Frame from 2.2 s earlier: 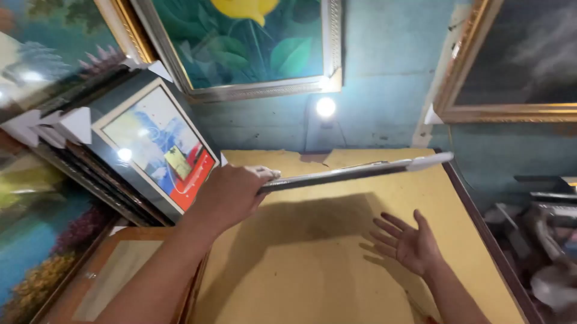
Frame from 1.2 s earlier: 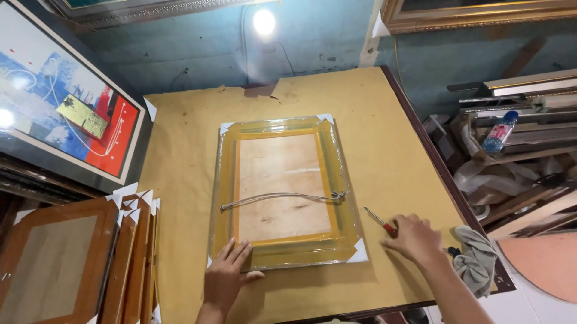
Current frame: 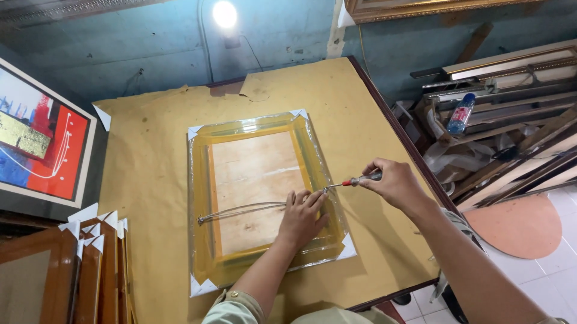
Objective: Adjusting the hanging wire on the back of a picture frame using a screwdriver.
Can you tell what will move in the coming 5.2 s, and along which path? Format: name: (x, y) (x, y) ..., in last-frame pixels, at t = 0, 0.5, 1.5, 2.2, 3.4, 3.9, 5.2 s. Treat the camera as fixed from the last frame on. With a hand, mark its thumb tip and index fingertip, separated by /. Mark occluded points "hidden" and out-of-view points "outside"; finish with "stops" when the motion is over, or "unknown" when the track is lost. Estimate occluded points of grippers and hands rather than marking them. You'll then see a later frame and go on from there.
screwdriver with red collar: (352, 182) (352, 182) (338, 175) stops
right hand: (362, 184)/(364, 174) (362, 183)/(362, 175) (348, 171)/(343, 173) (350, 172)/(344, 169) (341, 153)/(352, 157) (364, 173)/(328, 166) (352, 169)/(347, 159)

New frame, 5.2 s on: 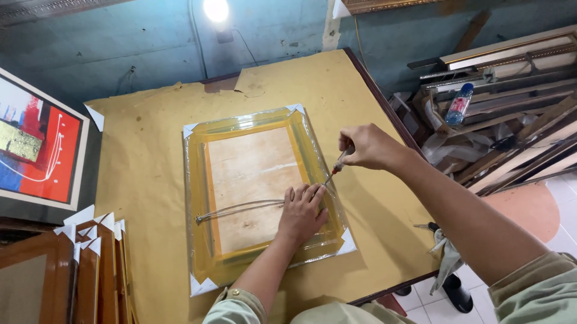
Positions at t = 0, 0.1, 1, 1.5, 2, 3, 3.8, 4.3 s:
screwdriver with red collar: (338, 167) (338, 167) (336, 165) (337, 166) (338, 167) (345, 197) (343, 207) (343, 207)
right hand: (348, 163)/(343, 153) (356, 159)/(343, 160) (358, 161)/(321, 150) (343, 163)/(340, 149) (334, 147)/(352, 153) (345, 220)/(354, 217) (320, 186)/(322, 184) (327, 187)/(331, 187)

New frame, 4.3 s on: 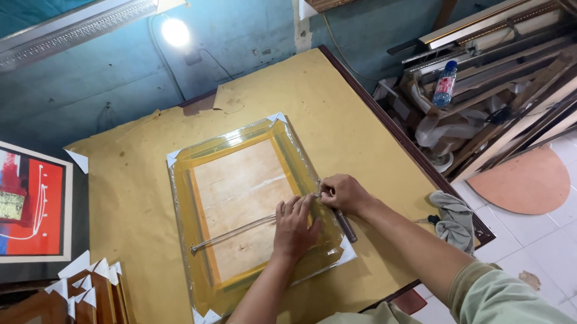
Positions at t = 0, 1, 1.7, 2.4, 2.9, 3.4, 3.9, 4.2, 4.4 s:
screwdriver with red collar: (340, 218) (340, 218) (336, 207) (331, 201) (201, 244) (177, 262) (171, 268) (159, 267) (154, 271)
small screw: (320, 192) (386, 171) (378, 179) (370, 187) (370, 187) hidden hidden hidden hidden
left hand: (318, 220)/(312, 195) (313, 215)/(306, 201) (295, 232)/(281, 211) (224, 284)/(191, 273) (211, 274)/(192, 257) (206, 277)/(188, 266) stops
right hand: (322, 195)/(325, 195) (387, 172)/(385, 175) (339, 224)/(349, 219) (334, 216)/(339, 217) (222, 248)/(226, 233) (193, 256)/(198, 244) (174, 259)/(203, 249) (168, 262)/(171, 255) (163, 262)/(160, 264)

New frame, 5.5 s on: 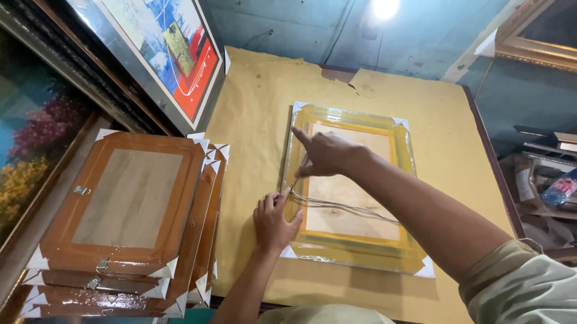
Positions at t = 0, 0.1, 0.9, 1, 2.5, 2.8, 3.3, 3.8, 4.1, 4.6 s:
screwdriver with red collar: (301, 169) (304, 171) (304, 172) (304, 171) (307, 175) (301, 178) (304, 174) (307, 174) (309, 173) (354, 204)
left hand: (300, 214)/(288, 190) (300, 214)/(288, 191) (300, 214)/(289, 190) (300, 214)/(289, 190) (290, 192)/(295, 185) (289, 189)/(292, 187) (290, 191)/(293, 186) (291, 192)/(294, 186) (291, 191)/(294, 186) (296, 192)/(296, 186)
right hand: (296, 179)/(293, 133) (319, 165)/(308, 153) (299, 162)/(307, 148) (305, 154)/(305, 147) (301, 153)/(318, 165) (309, 178)/(308, 168) (309, 159)/(302, 150) (319, 170)/(304, 156) (322, 174)/(305, 161) (366, 213)/(375, 206)

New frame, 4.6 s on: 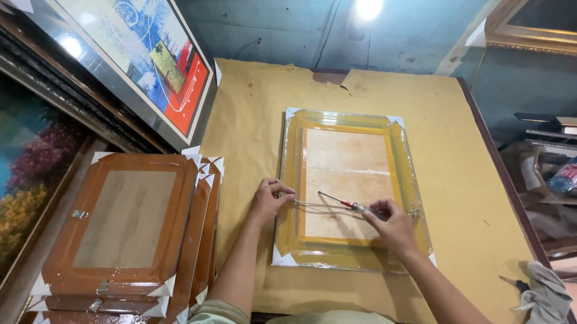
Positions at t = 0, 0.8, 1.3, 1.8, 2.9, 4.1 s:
screwdriver with red collar: (352, 206) (348, 209) (348, 209) (348, 209) (454, 227) (493, 192)
small metal screw with washer: (295, 199) (367, 234) (503, 219) (509, 212) stops
left hand: (292, 198)/(292, 192) (361, 238)/(355, 224) (437, 240)/(434, 234) (400, 242)/(400, 237) (412, 221)/(409, 216) (383, 207)/(382, 203)
right hand: (363, 215)/(372, 207) (371, 240)/(363, 232) (501, 224)/(492, 220) (509, 221)/(507, 214) (447, 249)/(456, 248) (397, 215)/(393, 208)

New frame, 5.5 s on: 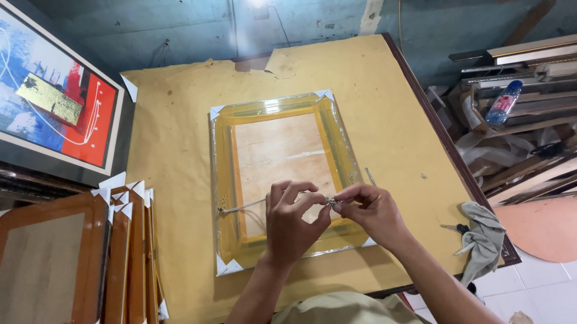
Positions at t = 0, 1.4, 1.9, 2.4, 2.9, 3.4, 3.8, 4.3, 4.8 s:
hanging wire: (267, 202) (268, 203) (269, 208) (266, 215) (264, 220) (263, 220) (266, 221) (273, 224) (268, 222)
left hand: (324, 207)/(323, 205) (325, 207)/(322, 200) (330, 211)/(328, 209) (328, 211)/(328, 209) (329, 207)/(328, 202) (322, 201)/(322, 198) (321, 196)/(320, 197) (332, 196)/(324, 197) (325, 201)/(323, 199)
right hand: (336, 208)/(337, 197) (336, 205)/(341, 206) (346, 205)/(346, 212) (348, 202)/(346, 207) (337, 203)/(334, 194) (335, 199)/(335, 193) (333, 199)/(335, 195) stops

